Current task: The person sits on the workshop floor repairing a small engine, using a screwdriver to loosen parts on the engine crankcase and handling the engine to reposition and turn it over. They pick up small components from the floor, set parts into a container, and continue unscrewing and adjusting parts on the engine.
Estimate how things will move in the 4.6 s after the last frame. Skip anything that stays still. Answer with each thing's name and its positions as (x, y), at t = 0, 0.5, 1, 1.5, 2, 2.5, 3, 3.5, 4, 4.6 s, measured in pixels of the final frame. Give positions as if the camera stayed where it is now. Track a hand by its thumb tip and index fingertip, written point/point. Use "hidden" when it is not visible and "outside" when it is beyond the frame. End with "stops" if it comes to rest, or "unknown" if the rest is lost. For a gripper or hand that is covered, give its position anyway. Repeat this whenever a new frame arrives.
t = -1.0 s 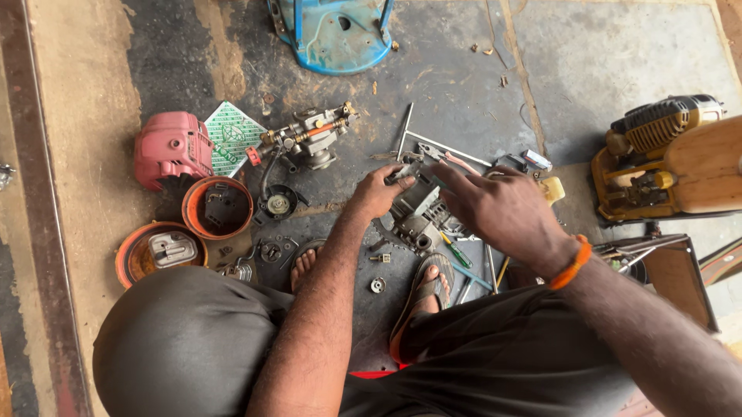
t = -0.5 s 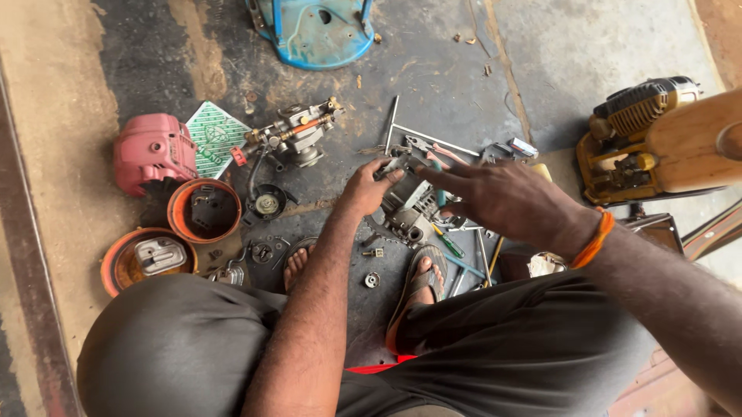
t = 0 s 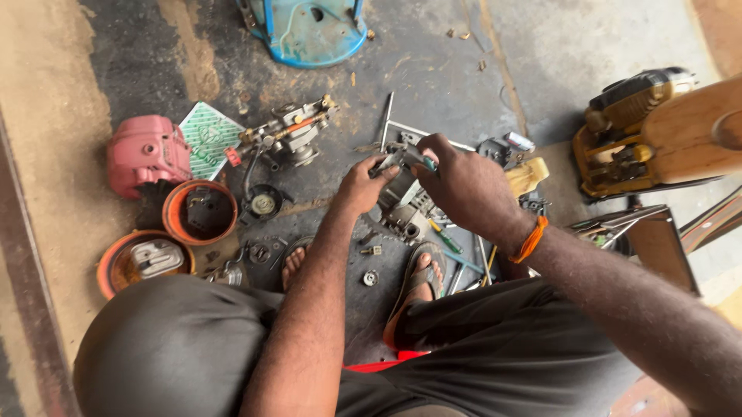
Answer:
teal-handled screwdriver: (424, 161) (435, 178) (425, 175) (429, 174) (440, 166) (450, 159) (433, 165) (422, 170) (427, 166) (418, 158)
right hand: (413, 169)/(426, 146) (454, 212)/(424, 161) (481, 193)/(423, 168) (445, 209)/(452, 180) (415, 172)/(405, 171) (443, 145)/(442, 147) (424, 169)/(412, 163) (419, 225)/(407, 161) (452, 190)/(448, 186) (411, 171)/(421, 176)

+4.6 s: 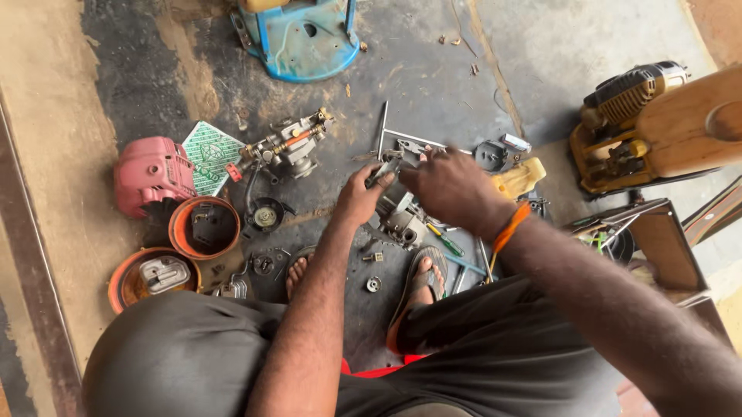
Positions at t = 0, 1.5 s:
teal-handled screwdriver: (410, 166) (532, 155)
small dark metal engine part: (381, 173) (365, 174)
right hand: (405, 179)/(415, 182) (516, 154)/(524, 149)

